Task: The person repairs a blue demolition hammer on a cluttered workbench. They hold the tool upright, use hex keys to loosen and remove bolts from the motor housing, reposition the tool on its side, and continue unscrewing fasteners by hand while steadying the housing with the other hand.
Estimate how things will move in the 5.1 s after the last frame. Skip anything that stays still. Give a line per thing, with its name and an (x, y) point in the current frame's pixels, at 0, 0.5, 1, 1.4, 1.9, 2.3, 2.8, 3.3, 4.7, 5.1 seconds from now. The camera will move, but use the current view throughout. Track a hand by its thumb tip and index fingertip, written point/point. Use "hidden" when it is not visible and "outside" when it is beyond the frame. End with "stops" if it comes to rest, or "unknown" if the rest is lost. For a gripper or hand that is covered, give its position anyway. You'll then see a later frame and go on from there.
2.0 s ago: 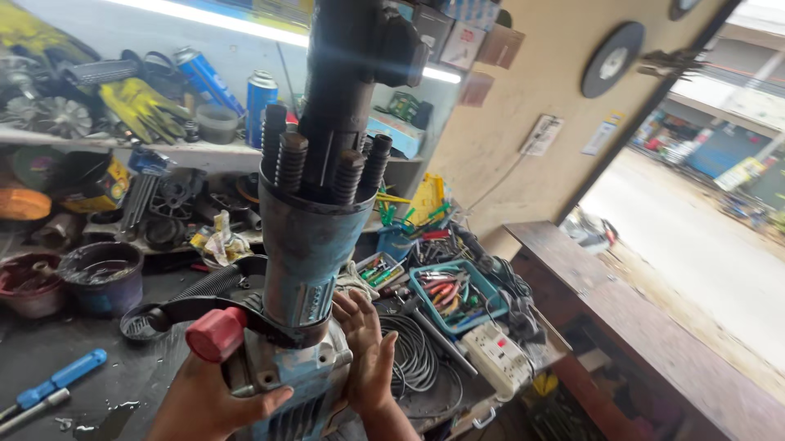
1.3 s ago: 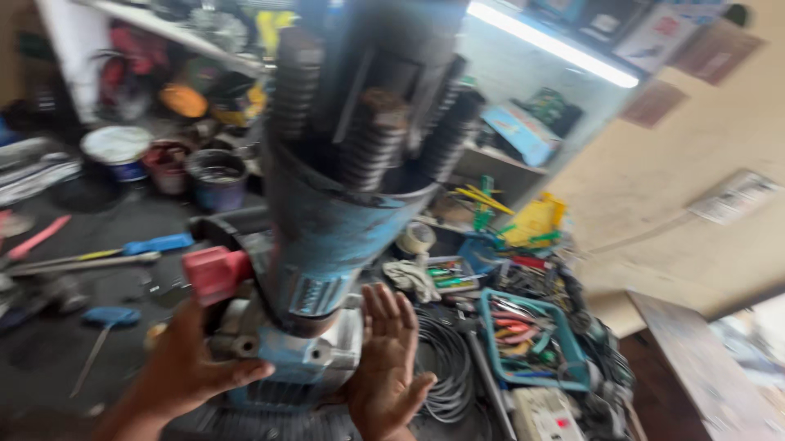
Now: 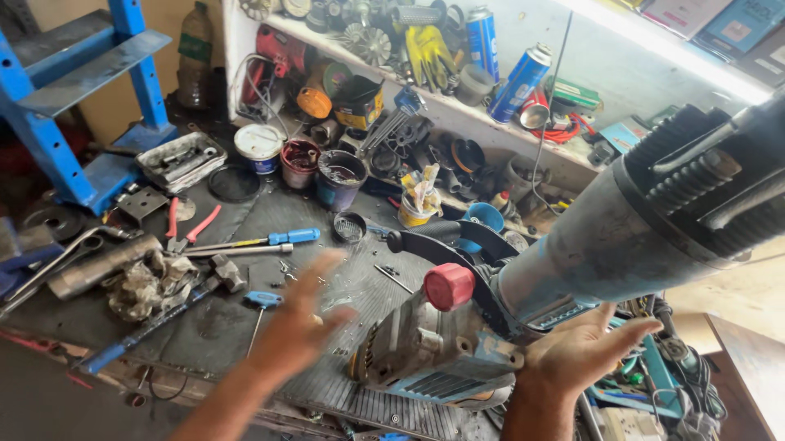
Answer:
blue demolition hammer: (558, 279) (564, 285) (556, 294) (552, 294) (549, 289) (550, 286) (552, 290) (565, 312) (514, 290) (496, 279)
dirty grey rag: (150, 285) (159, 287) (309, 145) (424, 172) (551, 201) (493, 170) (413, 127) (216, 238) (424, 347) (610, 399)
left hand: (356, 314)/(336, 258) (181, 303)/(168, 273) (259, 149)/(262, 154) (537, 260)/(562, 253) (531, 218)/(551, 209) (594, 262)/(616, 263) (418, 131)/(396, 89) (220, 246)/(214, 225) (409, 384)/(412, 349) (550, 433)/(580, 394)
right hand: (659, 326)/(628, 259) (650, 309)/(639, 264) (645, 315)/(640, 271) (612, 304)/(642, 283) (594, 299)/(617, 274) (563, 290)/(560, 271) (568, 296)/(553, 273) (584, 286)/(569, 264) (609, 301)/(562, 249) (639, 317)/(568, 249)

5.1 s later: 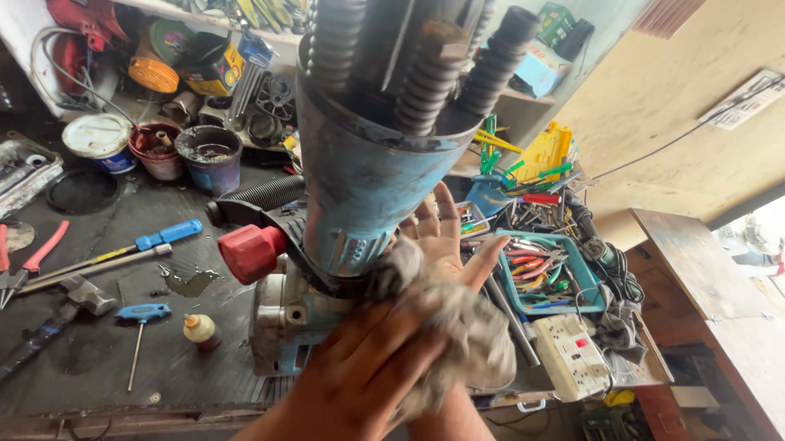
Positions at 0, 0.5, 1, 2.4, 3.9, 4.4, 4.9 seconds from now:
blue demolition hammer: (356, 227) (361, 216) (388, 207) (452, 303) (480, 313) (477, 333) (482, 334)
dirty grey rag: (448, 331) (340, 393) (277, 383) hidden (42, 313) stops
hex key set in blue holder: (251, 64) (251, 64) (251, 64) (246, 90) (12, 302) (69, 284) (93, 284)
left hand: (419, 380)/(432, 331) (316, 380)/(302, 350) (256, 372)/(216, 358) (271, 27)/(267, 33) outside (34, 226)/(56, 224) (67, 235)/(77, 224)
right hand: (503, 231)/(431, 175) (429, 222)/(393, 188) (394, 320)/(396, 252) (393, 348)/(393, 324) (485, 344)/(457, 305) (472, 340)/(448, 295) (478, 342)/(460, 293)

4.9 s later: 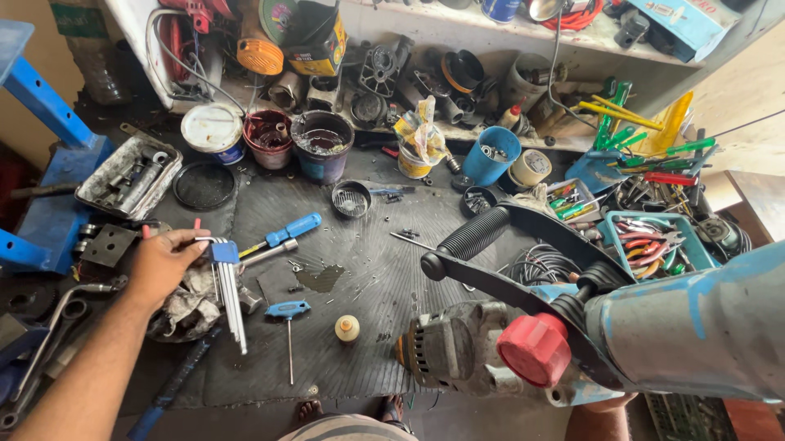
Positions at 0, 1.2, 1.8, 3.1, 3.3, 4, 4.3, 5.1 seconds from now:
blue demolition hammer: (650, 337) (646, 328) (640, 333) (603, 302) (568, 272) (517, 224) (516, 233) (475, 194)
hex key set in blue holder: (227, 272) (163, 218) (129, 266) hidden hidden (139, 289) stops
large silver hex key: hidden (108, 161) hidden (372, 211) (367, 221) (635, 439) outside (559, 298)
small dark bolt: hidden hidden hidden hidden hidden (637, 355) (641, 365) (539, 317)
left hand: (217, 233)/(221, 221) (88, 109)/(110, 127) (213, 169)/(195, 180) (428, 238)/(429, 235) (369, 241)/(367, 223) (613, 388)/(637, 369) (623, 397)/(637, 378) (549, 372)/(582, 316)
right hand: (648, 346)/(615, 290) (650, 344)/(615, 291) (641, 343)/(602, 286) (608, 370)/(570, 311) (602, 366)/(555, 297) (561, 353)/(557, 259) (561, 364)/(557, 264) (506, 320)/(519, 242)

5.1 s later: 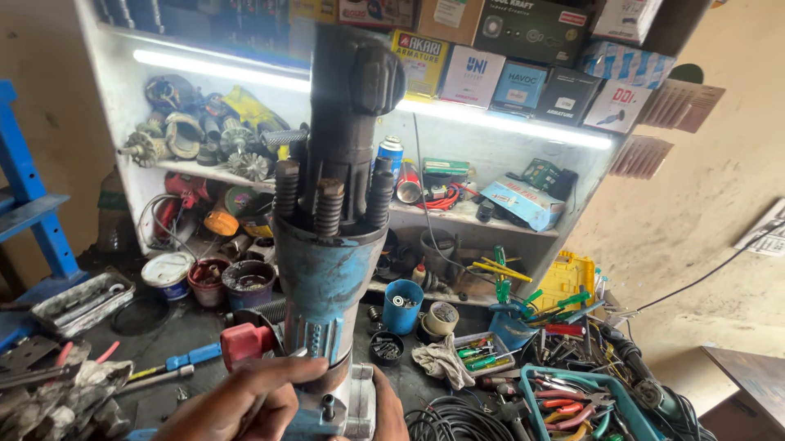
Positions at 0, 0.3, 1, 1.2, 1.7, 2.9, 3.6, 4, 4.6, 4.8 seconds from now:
blue demolition hammer: (321, 312) (322, 317) (327, 284) (326, 284) (325, 276) (332, 278) (341, 310) (340, 302) (326, 283) (324, 306)
large silver hex key: (294, 356) (245, 366) (337, 380) (334, 350) hidden hidden hidden hidden (341, 382) (341, 376)
left hand: (286, 433)/(308, 371) (231, 422)/(240, 384) (335, 350)/(358, 319) (345, 328)/(365, 305) (359, 358)/(397, 343) (349, 394)/(395, 339) (332, 354)/(356, 346) (377, 394)/(410, 352) (343, 343)/(377, 337) (379, 411)/(409, 351)
right hand: (329, 432)/(375, 367) (333, 439)/(373, 370) outside/(362, 372) outside/(366, 367) outside/(369, 369) outside/(369, 374) outside/(381, 377) outside/(377, 387) outside/(368, 373) outside/(353, 380)

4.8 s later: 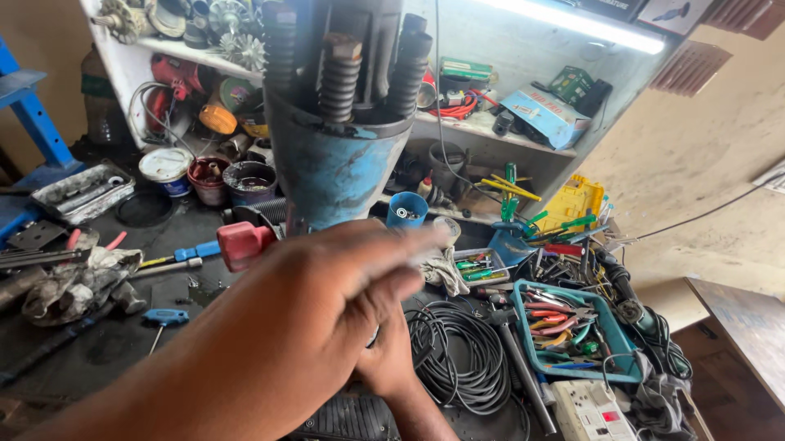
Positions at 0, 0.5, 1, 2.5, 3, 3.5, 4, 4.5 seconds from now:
blue demolition hammer: (329, 202) (329, 200) (326, 167) (325, 161) (332, 166) (334, 181) (333, 156) (326, 193)
large silver hex key: (354, 260) (354, 242) hidden (366, 233) (348, 242) (330, 252) (335, 261) (341, 272)
left hand: (394, 297)/(428, 241) (340, 210)/(364, 196) (370, 265)/(407, 243) (351, 177)/(402, 232) (343, 271)/(359, 228) (316, 205)/(339, 201) (411, 209)/(372, 243) (407, 278)/(394, 255)
right hand: (330, 335)/(356, 276) (330, 337)/(363, 268) (334, 338)/(372, 268) (333, 338)/(364, 270) (332, 334)/(371, 266) (331, 331)/(370, 265) (333, 337)/(373, 268) (330, 338)/(361, 269)

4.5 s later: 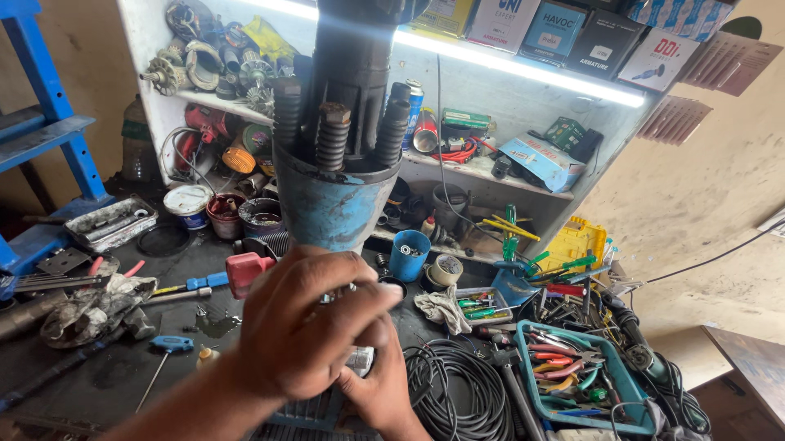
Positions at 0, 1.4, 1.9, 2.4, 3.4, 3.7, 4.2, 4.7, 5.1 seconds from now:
blue demolition hammer: (329, 230) (341, 220) (328, 245) (322, 233) (326, 240) (325, 238) (331, 231) (333, 214) (336, 244)
large silver hex key: (331, 296) hidden (329, 313) (347, 298) (377, 271) (363, 274) (334, 281) (338, 290) (342, 298)
left hand: (388, 303)/(378, 283) (344, 247)/(321, 203) (319, 258)/(315, 217) (362, 293)/(371, 268) (384, 301)/(356, 305) (380, 348)/(381, 311) (310, 241)/(340, 227) (368, 227)/(351, 289) (394, 299)/(401, 284)
right hand: (325, 368)/(359, 302) (330, 363)/(367, 301) (326, 371)/(369, 304) (327, 374)/(369, 303) (333, 348)/(353, 309) (327, 360)/(344, 331) (332, 376)/(370, 308) (332, 372)/(372, 306) (333, 370)/(372, 303)

